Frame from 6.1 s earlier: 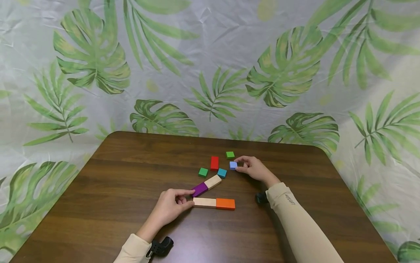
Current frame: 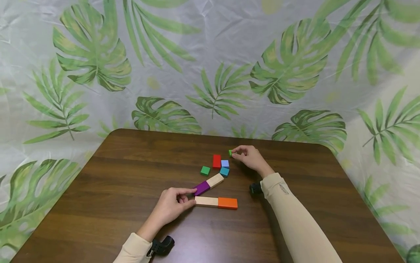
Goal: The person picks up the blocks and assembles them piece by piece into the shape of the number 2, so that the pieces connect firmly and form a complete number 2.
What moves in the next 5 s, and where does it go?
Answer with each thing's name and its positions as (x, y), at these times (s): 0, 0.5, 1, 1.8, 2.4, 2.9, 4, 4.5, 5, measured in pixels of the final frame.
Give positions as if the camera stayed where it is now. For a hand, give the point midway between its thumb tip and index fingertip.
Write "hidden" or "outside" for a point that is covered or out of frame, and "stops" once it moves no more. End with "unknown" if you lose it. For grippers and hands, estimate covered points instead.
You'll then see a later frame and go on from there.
right hand: (235, 153) (228, 157) (220, 160) (214, 157) (220, 151) (237, 150) (235, 153) (232, 153) (230, 154)

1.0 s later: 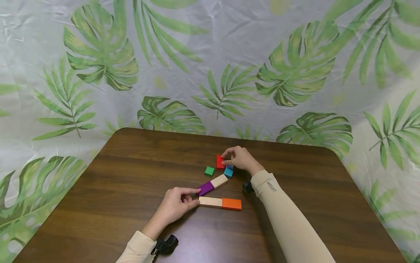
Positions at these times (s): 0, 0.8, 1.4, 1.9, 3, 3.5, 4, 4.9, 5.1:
lime green square block: hidden hidden hidden (237, 154) (236, 154) (233, 154) (230, 155) stops
right hand: (224, 161) (219, 158) (224, 151) (241, 151) (239, 154) (237, 154) stops

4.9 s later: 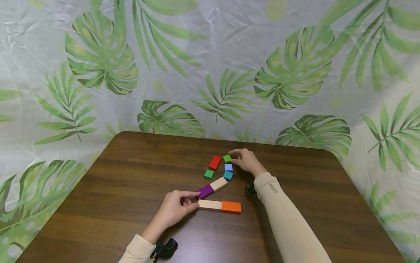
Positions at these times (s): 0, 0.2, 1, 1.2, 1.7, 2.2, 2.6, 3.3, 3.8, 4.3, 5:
right hand: (232, 157) (233, 157) (231, 158) (230, 157) (230, 158) (230, 158) (231, 157) (222, 158) (217, 160) (216, 161) (212, 161)

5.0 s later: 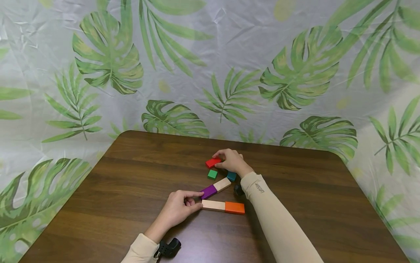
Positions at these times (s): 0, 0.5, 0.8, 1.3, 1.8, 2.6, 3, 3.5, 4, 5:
right hand: (216, 161) (216, 161) (220, 161) (219, 161) (221, 157) (222, 156) (222, 156) (225, 154) (227, 153) (217, 171)

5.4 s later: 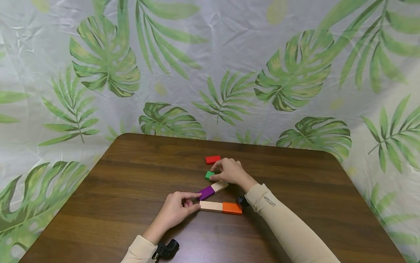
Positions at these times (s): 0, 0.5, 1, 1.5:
dark green square block: (209, 175) (204, 173) (201, 168) (201, 166)
right hand: (213, 174) (208, 172) (204, 167) (205, 165)

